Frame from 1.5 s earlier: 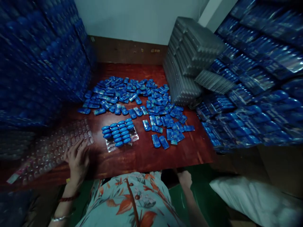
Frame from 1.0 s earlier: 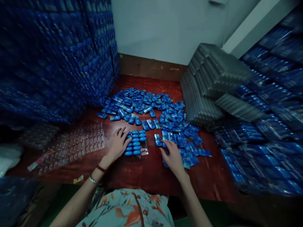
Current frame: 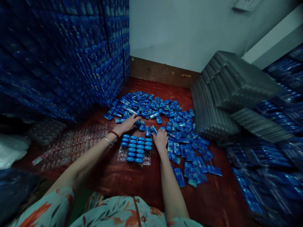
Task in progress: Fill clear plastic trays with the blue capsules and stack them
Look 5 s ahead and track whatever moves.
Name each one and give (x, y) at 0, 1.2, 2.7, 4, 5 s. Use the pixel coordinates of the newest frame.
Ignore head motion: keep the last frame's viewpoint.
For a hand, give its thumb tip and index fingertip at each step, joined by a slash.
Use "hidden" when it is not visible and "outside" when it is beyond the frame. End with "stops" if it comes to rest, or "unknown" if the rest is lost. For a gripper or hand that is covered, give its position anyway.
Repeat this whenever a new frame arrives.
blue capsule: (162, 148) (162, 148) (162, 148) (163, 149) (158, 167)
left hand: (136, 125)/(142, 119) (116, 154)/(124, 148) (132, 125)/(138, 117) (119, 161)/(127, 159) (112, 136)/(110, 133)
right hand: (154, 131)/(156, 131) (152, 156)/(144, 155) (170, 152)/(170, 145) (163, 154)/(164, 150) (161, 168)/(160, 163)

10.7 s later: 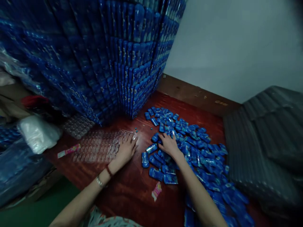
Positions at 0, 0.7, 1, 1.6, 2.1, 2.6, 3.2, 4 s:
clear plastic tray: (125, 144) (123, 168) (128, 182) stops
left hand: (136, 147)/(137, 139) (132, 181)/(139, 168) (126, 182)/(135, 177) (135, 129)/(133, 124) (144, 126)/(142, 119) (144, 123)/(143, 118) (141, 125)/(139, 119) (140, 126)/(136, 120)
right hand: (160, 143)/(159, 135) (148, 178)/(146, 165) (161, 161)/(157, 157) (154, 141)/(152, 138) (148, 136)/(146, 133) (150, 131)/(147, 130) (142, 120)/(140, 118) (139, 118)/(137, 116)

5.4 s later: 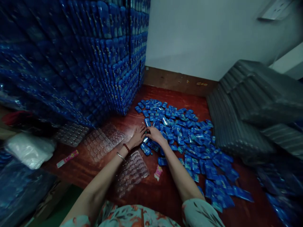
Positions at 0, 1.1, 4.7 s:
left hand: (145, 134)/(147, 128) (136, 132)/(138, 131) (159, 136)/(160, 135)
right hand: (147, 134)/(146, 131) (138, 135)/(132, 131) outside

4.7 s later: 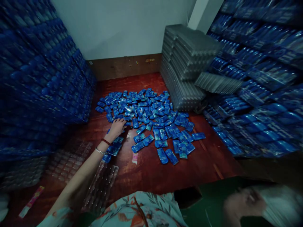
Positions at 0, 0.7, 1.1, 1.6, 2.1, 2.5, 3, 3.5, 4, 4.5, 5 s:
clear plastic tray: (100, 187) (100, 187) (100, 187) (95, 186) (107, 194) (130, 172) (129, 169) stops
blue capsule: hidden hidden hidden (124, 166) (129, 145) (128, 148) (127, 148) (133, 155) (133, 152) (130, 154) (128, 155)
blue capsule: hidden hidden hidden hidden hidden (118, 148) (117, 151) (116, 155) (117, 156) (124, 155) hidden
left hand: (125, 126)/(126, 125) (125, 121)/(127, 118) (116, 138)/(117, 133) (104, 180)/(99, 169) (112, 200)/(109, 183) (133, 169)/(132, 156) (120, 149)/(124, 144) (113, 153)/(111, 148) (122, 156)/(119, 149) (124, 156)/(127, 151) (127, 153)/(131, 152)
right hand: (248, 179)/(250, 173) (131, 124)/(132, 117) (143, 145)/(138, 137) (132, 159)/(132, 146) (104, 154)/(106, 142) (138, 137)/(136, 135) (132, 147)/(127, 141) (141, 151)/(140, 146) (143, 149)/(140, 145) (142, 152)/(135, 146) (143, 153)/(133, 149)

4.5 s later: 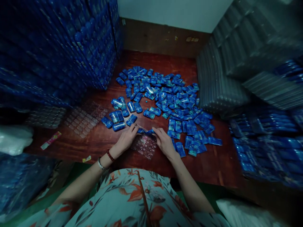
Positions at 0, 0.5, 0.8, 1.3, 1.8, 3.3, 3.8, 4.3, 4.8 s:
blue capsule: (150, 132) (149, 132) (148, 133) (146, 133) (139, 131) stops
blue capsule: (141, 131) hidden hidden hidden (134, 130) stops
blue capsule: (132, 120) (132, 120) (132, 120) (132, 120) (131, 118) hidden (132, 134) stops
blue capsule: (119, 126) (119, 126) (119, 126) (119, 126) (119, 126) (119, 126) (120, 126) (121, 140) hidden
blue capsule: hidden hidden hidden hidden hidden (172, 146) (168, 146) (148, 141) hidden
left hand: (137, 132)/(140, 129) (140, 131)/(143, 131) (140, 130)/(143, 129) (135, 132)/(142, 132) (136, 126)/(136, 120) (136, 138)/(141, 136) (119, 129)/(115, 127) (118, 144)/(117, 139) (130, 144)/(136, 140)
right hand: (155, 135)/(150, 128) (155, 136)/(147, 129) (153, 133)/(144, 128) (153, 134)/(146, 130) (153, 123)/(148, 120) (146, 138)/(140, 132) (168, 146)/(172, 145) (153, 144)/(150, 137) (146, 143)/(140, 141)

